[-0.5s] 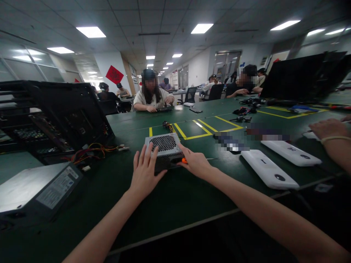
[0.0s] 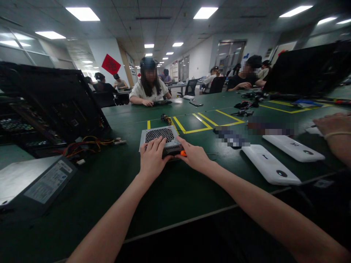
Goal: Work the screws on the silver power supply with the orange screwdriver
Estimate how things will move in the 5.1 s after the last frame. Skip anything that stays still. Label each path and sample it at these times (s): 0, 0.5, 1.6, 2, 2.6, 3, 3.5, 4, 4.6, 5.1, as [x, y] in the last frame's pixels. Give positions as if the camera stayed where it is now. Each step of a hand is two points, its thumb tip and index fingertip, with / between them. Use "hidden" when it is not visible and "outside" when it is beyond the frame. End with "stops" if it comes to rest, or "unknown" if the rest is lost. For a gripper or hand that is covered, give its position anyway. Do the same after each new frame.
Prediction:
orange and black screwdriver: [183, 153] [201, 151] [204, 180] [201, 199] [198, 198] [193, 204] [186, 206] [192, 191] [187, 188] [184, 188]
left hand: [170, 155]/[167, 138] [148, 168]/[150, 166] [163, 163]/[163, 161] [161, 162]/[160, 164] [161, 164]/[162, 168] [165, 167]/[163, 171] [169, 161]/[168, 166] [172, 161]/[174, 158] stops
right hand: [177, 156]/[177, 136] [192, 149]/[191, 147] [203, 183]/[209, 179] [200, 202]/[197, 194] [198, 201]/[196, 195] [192, 209]/[187, 197] [179, 193]/[178, 196] [185, 179]/[187, 180] [180, 176]/[181, 176] [178, 176]/[178, 176]

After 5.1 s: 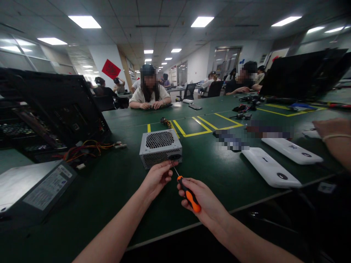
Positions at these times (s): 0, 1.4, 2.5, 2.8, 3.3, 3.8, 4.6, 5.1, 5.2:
orange and black screwdriver: [187, 192] [184, 192] [179, 181] [179, 182] [180, 188] [180, 190] [179, 192] [181, 196] [181, 196]
left hand: [174, 166]/[177, 161] [171, 166]/[174, 163] [171, 165]/[175, 160] [172, 164]/[175, 160] [171, 164]/[174, 160] [172, 164]/[175, 160] [171, 164]/[175, 161] [167, 162]/[171, 153] [167, 160]/[171, 153]
right hand: [181, 180]/[181, 181] [177, 184]/[177, 184] [184, 188]/[176, 176] [183, 190]/[175, 175] [182, 192]/[174, 177] [177, 195]/[166, 192] [181, 195]/[171, 194] stops

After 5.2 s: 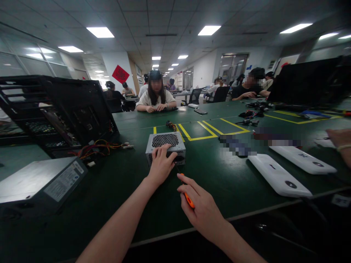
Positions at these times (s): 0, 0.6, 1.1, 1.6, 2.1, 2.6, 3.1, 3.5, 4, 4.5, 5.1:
orange and black screwdriver: [187, 197] [184, 189] [183, 182] [186, 190] [183, 183] [185, 189] [181, 191] [185, 189] stops
right hand: [185, 195]/[177, 193] [183, 196]/[177, 195] [185, 195]/[178, 196] [186, 192]/[180, 183] [187, 192]/[179, 186] [181, 187]/[180, 182] [173, 198]/[175, 191] [186, 192]/[180, 192] [181, 190]/[178, 180] [185, 190]/[181, 187] [185, 194]/[181, 191]

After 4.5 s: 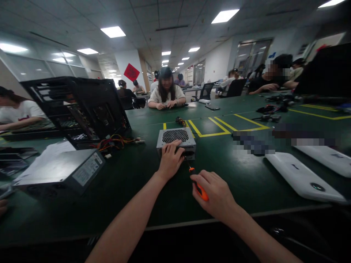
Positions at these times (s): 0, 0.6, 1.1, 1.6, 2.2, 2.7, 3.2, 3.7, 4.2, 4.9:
orange and black screwdriver: [197, 183] [195, 183] [196, 187] [195, 188] [196, 186] [197, 186] [196, 186] [197, 186] [195, 186] [207, 185]
right hand: [196, 184]/[191, 180] [195, 187]/[191, 185] [194, 190]/[190, 188] [191, 193]/[188, 185] [194, 188]/[190, 181] [193, 187]/[189, 180] [197, 191]/[189, 185] [201, 191]/[189, 183] [197, 186]/[190, 184] [203, 185]/[198, 179]

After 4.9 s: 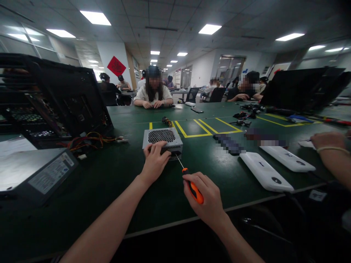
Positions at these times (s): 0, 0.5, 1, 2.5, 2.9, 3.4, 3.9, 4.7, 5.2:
orange and black screwdriver: [191, 184] [193, 184] [196, 182] [184, 185] [180, 185] stops
left hand: [168, 156]/[170, 155] [169, 155]/[171, 155] [169, 157]/[173, 155] [171, 161]/[175, 160] [171, 161]/[175, 159] [174, 159]/[175, 160] [177, 159]/[176, 159] [176, 159]/[176, 160] [173, 161]/[178, 158]
right hand: [187, 184]/[182, 179] [189, 183]/[185, 178] [193, 182]/[188, 177] [181, 185]/[176, 176] [180, 191]/[172, 183] [179, 190]/[177, 189] [180, 188]/[177, 187] [180, 186]/[176, 181] [176, 186]/[175, 177]

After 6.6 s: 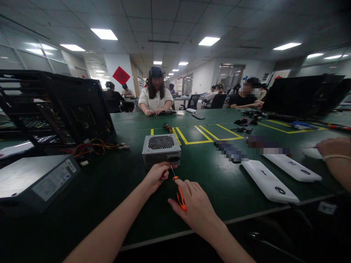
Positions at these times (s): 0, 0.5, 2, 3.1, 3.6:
orange and black screwdriver: [179, 192] [178, 188] [181, 187] [184, 185] [179, 187]
left hand: [171, 167]/[175, 165] [170, 166]/[174, 165] [169, 163]/[175, 163] [173, 167]/[176, 164] [165, 165]/[167, 156]
right hand: [172, 198]/[174, 183] [175, 190]/[172, 182] [179, 187]/[175, 184] [183, 186]/[178, 184] [179, 186]/[178, 184]

